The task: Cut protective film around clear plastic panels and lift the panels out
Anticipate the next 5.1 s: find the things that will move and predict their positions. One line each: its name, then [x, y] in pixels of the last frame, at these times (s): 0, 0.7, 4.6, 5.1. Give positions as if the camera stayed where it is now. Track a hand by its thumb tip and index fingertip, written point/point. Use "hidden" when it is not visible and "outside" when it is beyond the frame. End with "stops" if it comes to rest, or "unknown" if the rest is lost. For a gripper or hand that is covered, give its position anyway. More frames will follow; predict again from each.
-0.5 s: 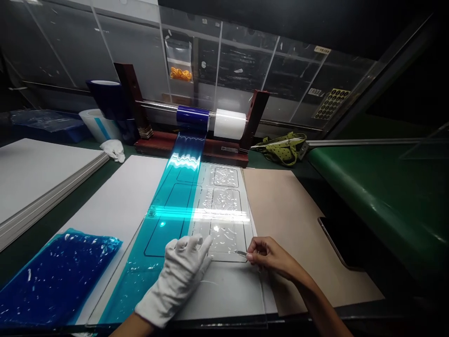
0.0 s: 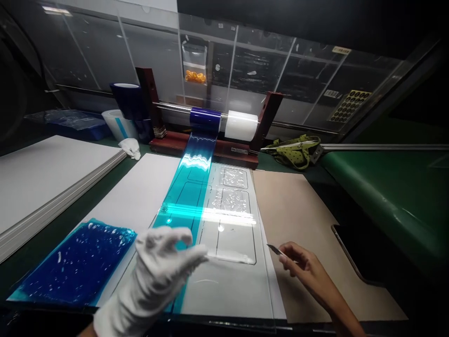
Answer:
craft knife: [282, 255] [261, 271] [278, 194] [253, 214]
clear plastic panel with film: [228, 256] [170, 234] [176, 210] [176, 210]
left hand: [193, 243]/[209, 243] [171, 209]/[171, 207] [205, 181]/[210, 181] [223, 211]/[228, 207]
right hand: [279, 255]/[278, 259] [261, 274]/[261, 276] [267, 193]/[264, 196] [251, 213]/[254, 216]

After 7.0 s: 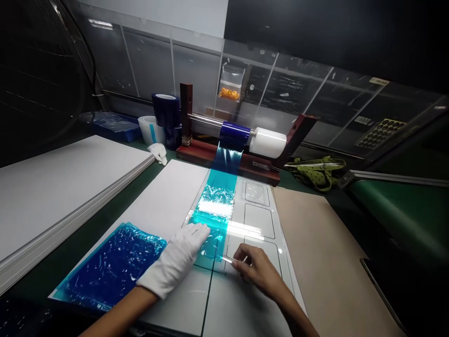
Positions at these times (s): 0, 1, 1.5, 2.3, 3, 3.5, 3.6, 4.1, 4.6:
craft knife: [235, 261] [236, 303] [210, 281] [197, 269] [253, 310] [258, 317] [257, 305] [273, 282] [287, 228]
clear plastic panel with film: [209, 245] outside outside outside outside [127, 286] [109, 274] [128, 255] [128, 255]
clear plastic panel with film: [216, 201] [197, 258] stops
blue protective film strip: [221, 185] [207, 207] [210, 205] [214, 197] stops
left hand: [199, 245]/[211, 230] outside outside outside outside [98, 289]/[98, 273] [80, 265]/[81, 252] [99, 247]/[80, 231] [264, 217]/[257, 192]
right hand: [235, 261]/[236, 266] [207, 305]/[202, 310] [184, 287]/[179, 298] [184, 286]/[181, 286] outside outside/[230, 305] [238, 325]/[237, 303] [266, 291]/[259, 273] [286, 220]/[284, 222]

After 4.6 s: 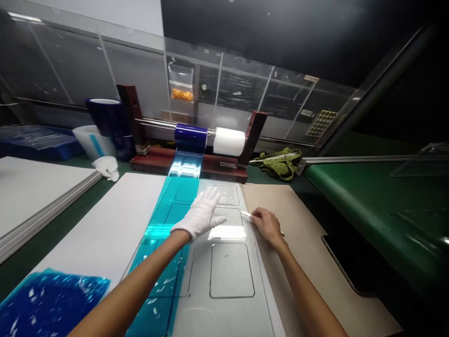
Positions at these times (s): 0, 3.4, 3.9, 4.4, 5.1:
craft knife: [260, 223] [280, 232] stops
clear plastic panel: hidden hidden hidden [216, 309] [206, 282]
clear plastic panel: hidden hidden hidden outside [321, 313]
small clear plastic sprue: hidden hidden hidden outside [245, 297]

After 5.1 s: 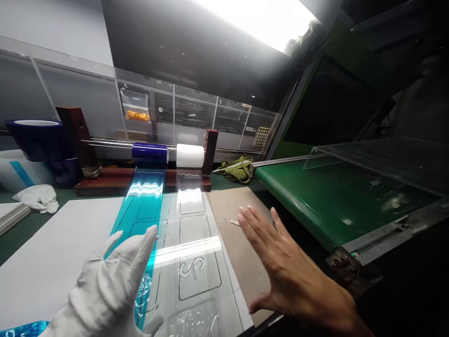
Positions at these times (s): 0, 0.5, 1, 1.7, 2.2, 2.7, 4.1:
craft knife: [234, 223] [234, 223] [234, 223] [234, 223] [237, 223] [256, 254] outside
clear plastic panel: [160, 267] [156, 297] [165, 290] [175, 282] [161, 314] outside hidden
clear plastic panel: [242, 260] [229, 267] [232, 261] [235, 255] [238, 259] [240, 264] hidden
small clear plastic sprue: [193, 269] [188, 271] [200, 258] [213, 243] [217, 245] [220, 250] hidden
right hand: [250, 307]/[241, 220] [236, 329]/[226, 234] [241, 288]/[226, 229] [237, 282]/[250, 231] [238, 227]/[237, 220] [252, 246]/[246, 254] outside

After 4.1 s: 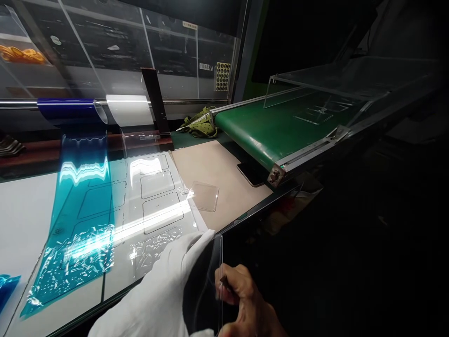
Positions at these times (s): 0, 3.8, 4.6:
craft knife: [224, 283] [238, 187] [238, 187]
small clear plastic sprue: hidden [152, 243] [184, 242]
right hand: outside/[220, 303] [168, 230]/[163, 236] [184, 242]/[185, 252]

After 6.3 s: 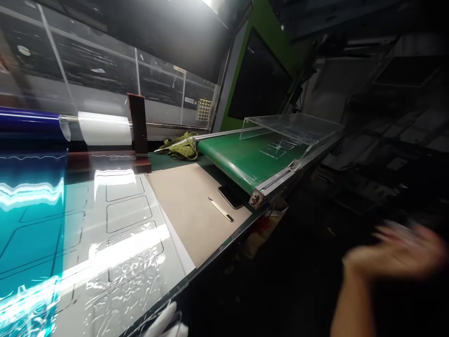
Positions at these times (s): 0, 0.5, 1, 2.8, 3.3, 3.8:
craft knife: [221, 210] [221, 211] [215, 223] outside [205, 228] [188, 217]
clear plastic panel: hidden hidden outside hidden [147, 328] [117, 293]

